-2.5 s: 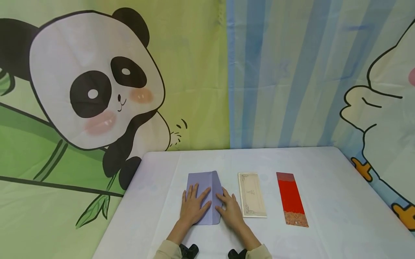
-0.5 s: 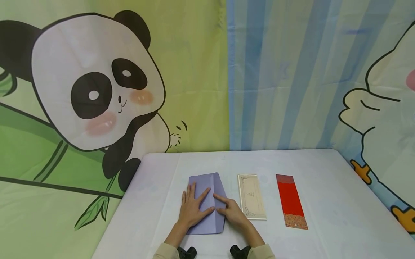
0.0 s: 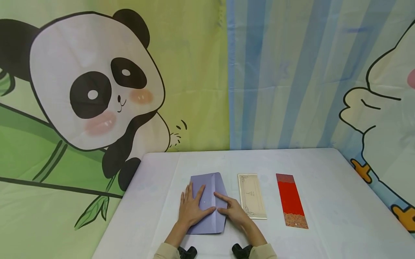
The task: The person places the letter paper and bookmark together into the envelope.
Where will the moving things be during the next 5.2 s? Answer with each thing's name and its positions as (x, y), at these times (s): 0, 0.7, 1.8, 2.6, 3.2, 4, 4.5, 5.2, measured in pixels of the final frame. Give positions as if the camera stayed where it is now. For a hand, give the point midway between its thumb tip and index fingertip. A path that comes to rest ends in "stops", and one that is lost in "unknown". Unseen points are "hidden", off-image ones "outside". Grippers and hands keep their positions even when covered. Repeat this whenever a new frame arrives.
folded cream letter paper: (252, 196) (252, 196) (252, 196) (252, 196) (251, 195) (251, 199) (237, 197) (225, 205)
right hand: (214, 203) (214, 204) (217, 205) (249, 194) (247, 196) (253, 195) (239, 193) (226, 202)

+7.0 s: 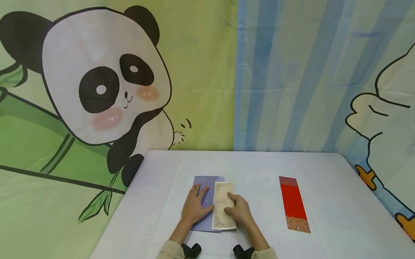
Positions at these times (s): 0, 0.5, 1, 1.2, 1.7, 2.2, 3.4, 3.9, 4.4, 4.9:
folded cream letter paper: (224, 205) (224, 203) (223, 203) (222, 203) (222, 204) (220, 204) (216, 204) stops
right hand: (226, 202) (227, 200) (224, 200) (222, 200) (223, 200) (222, 201) (216, 203) (216, 208) stops

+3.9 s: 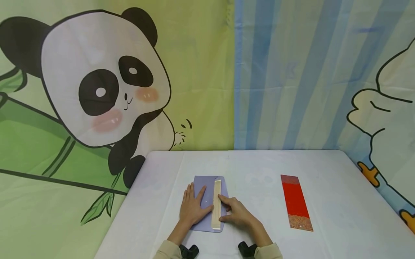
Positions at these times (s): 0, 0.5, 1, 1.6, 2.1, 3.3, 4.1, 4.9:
right hand: (217, 207) (215, 208) (215, 209) (211, 208) (211, 208) (210, 208) (211, 208) (282, 191)

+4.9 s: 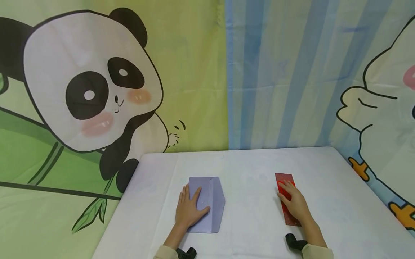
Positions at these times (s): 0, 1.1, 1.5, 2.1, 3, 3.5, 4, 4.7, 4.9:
red bookmark: (289, 199) (274, 200) (274, 200) (272, 198) (260, 198) (236, 200) (228, 200) (221, 205) (220, 205)
right hand: (277, 190) (270, 196) (270, 196) (271, 195) (265, 194) (241, 198) (230, 196) (221, 200) (222, 201)

